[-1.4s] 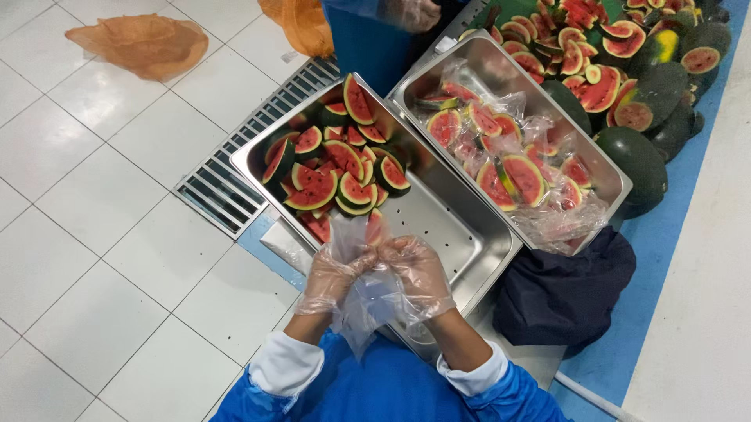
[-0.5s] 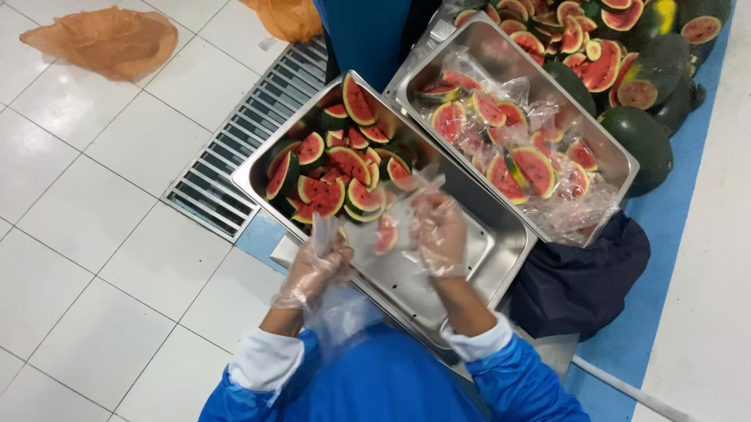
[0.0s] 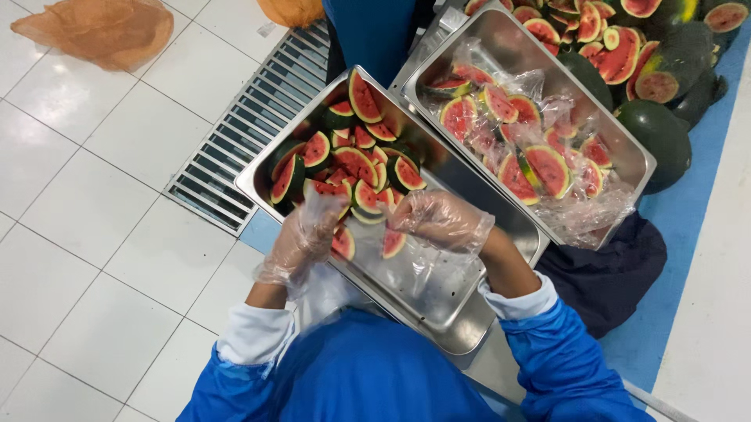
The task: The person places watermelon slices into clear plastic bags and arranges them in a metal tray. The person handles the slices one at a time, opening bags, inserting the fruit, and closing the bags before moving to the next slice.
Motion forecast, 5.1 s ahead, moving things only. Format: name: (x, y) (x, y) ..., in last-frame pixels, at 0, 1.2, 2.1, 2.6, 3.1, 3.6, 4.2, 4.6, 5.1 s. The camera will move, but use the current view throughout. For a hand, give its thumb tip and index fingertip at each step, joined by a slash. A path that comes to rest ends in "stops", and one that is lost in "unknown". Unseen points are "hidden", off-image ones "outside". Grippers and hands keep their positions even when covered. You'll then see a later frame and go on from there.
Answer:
stack of clear plastic bags: (319, 270) (343, 282) (304, 256) (310, 260) (317, 263) (332, 267) (338, 255) (364, 249) (362, 243)
clear plastic bag: (405, 252) (379, 265) (329, 221) (327, 219) (327, 224) (346, 235) (361, 247) (370, 237) (374, 240)
watermelon slice: (370, 205) (370, 205) (369, 200) (364, 197) (368, 205) (380, 215) (364, 248) hidden hidden
left hand: (340, 208)/(345, 205) (360, 225)/(362, 224) (308, 216)/(302, 221) (313, 222)/(310, 224) (321, 221)/(316, 223) (340, 224)/(334, 230) (353, 233)/(355, 223) (377, 236)/(365, 234) (376, 234)/(384, 220)
right hand: (400, 228)/(397, 229) (355, 255)/(354, 252) (371, 216)/(387, 201) (369, 215)/(370, 207) (370, 206)/(371, 209) (399, 227)/(409, 211) (365, 257)/(356, 237) (375, 247)/(375, 227) (375, 262)/(374, 237)

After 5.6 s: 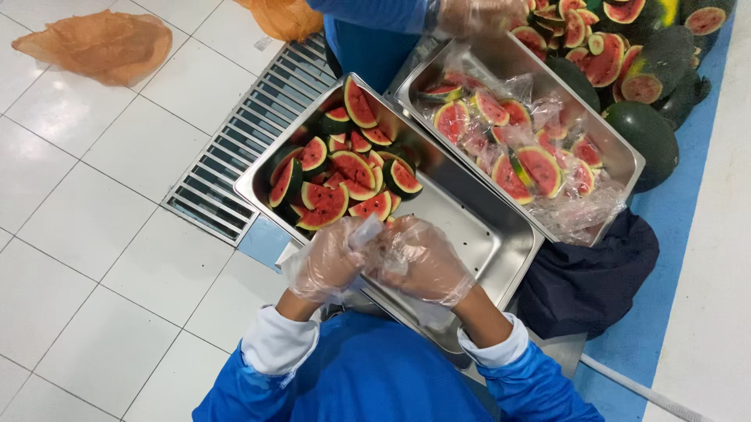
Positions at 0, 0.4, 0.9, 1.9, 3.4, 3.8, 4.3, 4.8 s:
stack of clear plastic bags: (361, 240) (337, 278) (350, 274) (356, 273) (340, 280) (337, 282) (343, 296) (355, 295)
clear plastic bag: (381, 244) (415, 223) (501, 154) (512, 115) stops
clear plastic bag: hidden hidden hidden hidden (411, 218) (409, 253) (409, 264) (391, 282)
watermelon slice: hidden (408, 226) (508, 152) (514, 118) stops
left hand: (374, 225)/(375, 233) (334, 207)/(340, 218) (353, 221)/(358, 213) (366, 232)/(360, 214) (355, 237)/(347, 210) (352, 214)/(350, 215) (378, 256)/(368, 230) (376, 250)/(377, 229)
right hand: (381, 270)/(381, 247) (433, 220)/(433, 216) (461, 184)/(461, 178) (373, 247)/(379, 247) (419, 195)/(422, 198) (412, 225)/(408, 224) (403, 238)/(392, 223) (365, 264)/(371, 257)

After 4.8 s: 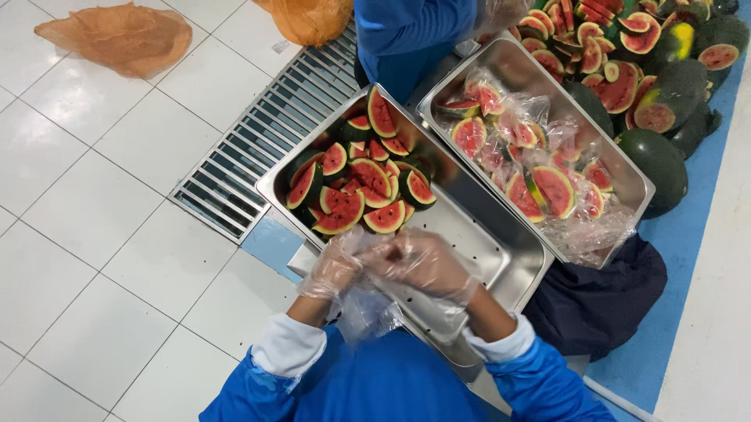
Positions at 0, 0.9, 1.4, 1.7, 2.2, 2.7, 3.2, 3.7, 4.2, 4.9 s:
stack of clear plastic bags: (361, 299) (306, 266) (285, 258) (293, 255) (320, 254) (377, 272) (389, 282) (393, 284) (349, 288) (348, 294)
clear plastic bag: (399, 287) (331, 246) (321, 242) (324, 237) (341, 235) (360, 238) (360, 237) (376, 249) (402, 253) (540, 154)
watermelon slice: (304, 185) (304, 185) (301, 182) (320, 175) (383, 247) (372, 242) (365, 242) (370, 250) (401, 253) (540, 157)
left hand: (385, 255)/(386, 234) (304, 228)/(305, 229) (290, 221)/(283, 242) (297, 223)/(291, 242) (329, 220)/(323, 242) (372, 275)/(365, 267) (388, 276)/(378, 273) (403, 278)/(397, 262) (369, 246)/(361, 254) (352, 245)/(348, 238)
right hand: (375, 268)/(381, 262) (345, 232)/(365, 234) (300, 172)/(319, 171) (331, 174)/(338, 161) (406, 253)/(414, 230) (401, 244)/(401, 245) (403, 247)/(400, 243) (392, 266)/(385, 258) (437, 240)/(431, 224) (415, 228)/(409, 222)

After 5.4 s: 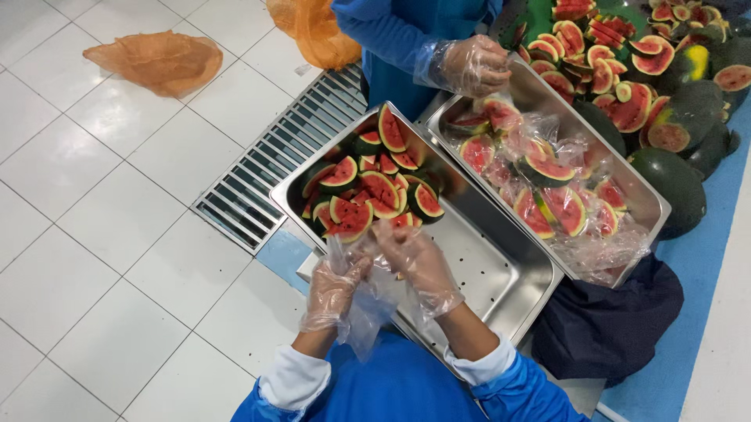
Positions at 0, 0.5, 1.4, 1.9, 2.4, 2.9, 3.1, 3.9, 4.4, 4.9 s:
stack of clear plastic bags: (358, 302) (370, 315) (356, 314) (358, 318) (330, 321) (331, 322) (331, 321) (346, 265) (349, 268) (373, 272)
clear plastic bag: (381, 264) (416, 247) (429, 288) (388, 303) (355, 273) (363, 291) (362, 284) (379, 233) (379, 272) (383, 268)
watermelon slice: (352, 222) (352, 222) (352, 222) (352, 222) (352, 222) (335, 228) (356, 222) (433, 217) (384, 268) hidden
left hand: (370, 260)/(366, 262) (392, 275)/(391, 273) (390, 278)/(389, 278) (384, 273)/(377, 279) (346, 279)/(341, 285) (349, 287)/(347, 289) (347, 283)/(346, 284) (365, 234)/(362, 244) (364, 255)/(363, 258) (375, 273)/(376, 261)
right hand: (384, 246)/(389, 248) (456, 208)/(446, 216) (420, 231)/(425, 232) (370, 297)/(370, 289) (363, 222)/(371, 236) (338, 216)/(342, 213) (368, 207)/(370, 205) (449, 225)/(450, 216) (387, 276)/(382, 256) (381, 276)/(386, 257)

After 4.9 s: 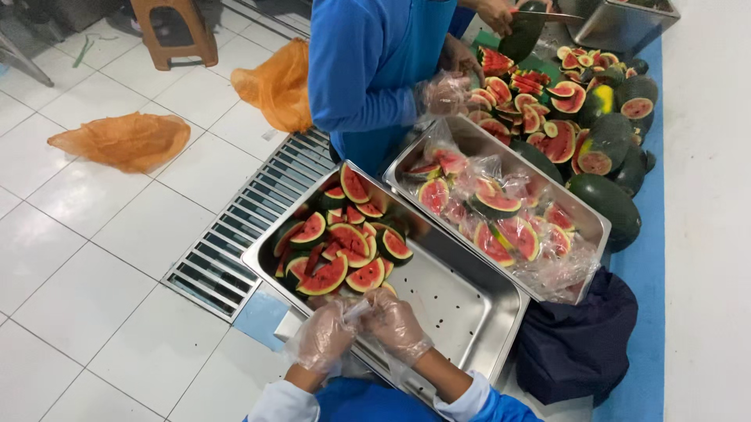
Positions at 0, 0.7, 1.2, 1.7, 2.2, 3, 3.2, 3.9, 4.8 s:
stack of clear plastic bags: (352, 316) (360, 316) (363, 312) (342, 342) (354, 333) (341, 329) (344, 330) (340, 327) (349, 327)
clear plastic bag: (361, 312) (369, 315) (374, 317) (436, 269) (457, 202) stops
watermelon slice: hidden hidden hidden (431, 269) (457, 201) stops
left hand: (354, 317)/(354, 306) (368, 305)/(371, 302) (369, 307)/(372, 310) (340, 282)/(344, 287) (352, 287)/(359, 273) (331, 273)/(339, 268) (339, 282)/(342, 268) (344, 286)/(344, 268) (355, 291)/(347, 269)
right hand: (361, 320)/(363, 300) (368, 325)/(362, 317) (385, 334)/(383, 332) (462, 246)/(460, 249) (449, 254)/(450, 248) (361, 318)/(363, 322) (371, 308)/(366, 309) (375, 300)/(375, 302) (364, 285)/(371, 283)

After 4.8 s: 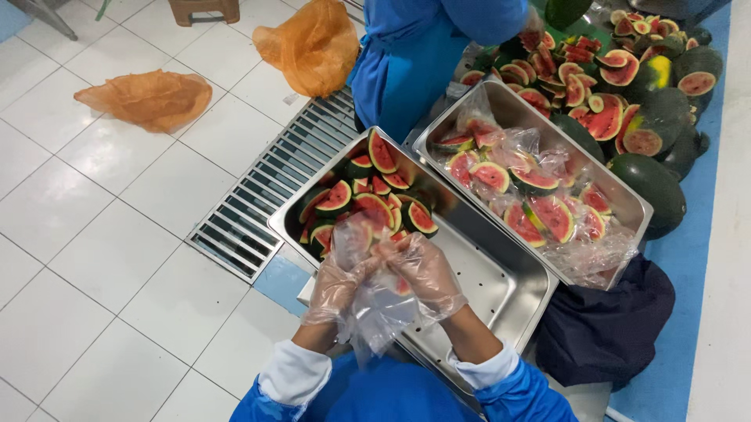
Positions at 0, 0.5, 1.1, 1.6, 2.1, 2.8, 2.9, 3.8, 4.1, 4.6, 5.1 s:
stack of clear plastic bags: (370, 295) (349, 310) (341, 314) (339, 318) (346, 340) (306, 323) (305, 324) (305, 322) (309, 313) (329, 289) (352, 286)
clear plastic bag: (385, 281) (444, 260) (407, 269) (410, 236) (381, 315) (344, 303) (343, 304) (342, 300) (345, 295) (354, 300) (371, 286)
watermelon slice: (352, 241) (352, 241) (352, 241) (352, 241) (352, 241) (345, 238) (344, 239) (329, 227) (352, 228) (385, 260) (385, 259)
left hand: (378, 261)/(370, 238) (354, 260)/(357, 255) (371, 265)/(371, 272) (356, 277)/(354, 278) (361, 290)/(360, 288) (310, 271)/(312, 290) (307, 270)/(309, 289) (307, 268)/(309, 289) (312, 255)/(316, 280) (340, 245)/(337, 272) (366, 248)/(353, 273)
right hand: (387, 256)/(394, 254) (437, 218)/(440, 220) (407, 248)/(413, 246) (441, 209)/(446, 216) (363, 306)/(369, 310) (349, 231)/(370, 243) (350, 227)/(370, 243) (338, 215)/(343, 222) (370, 218)/(376, 219) (403, 263)/(408, 255) (376, 276)/(374, 260)

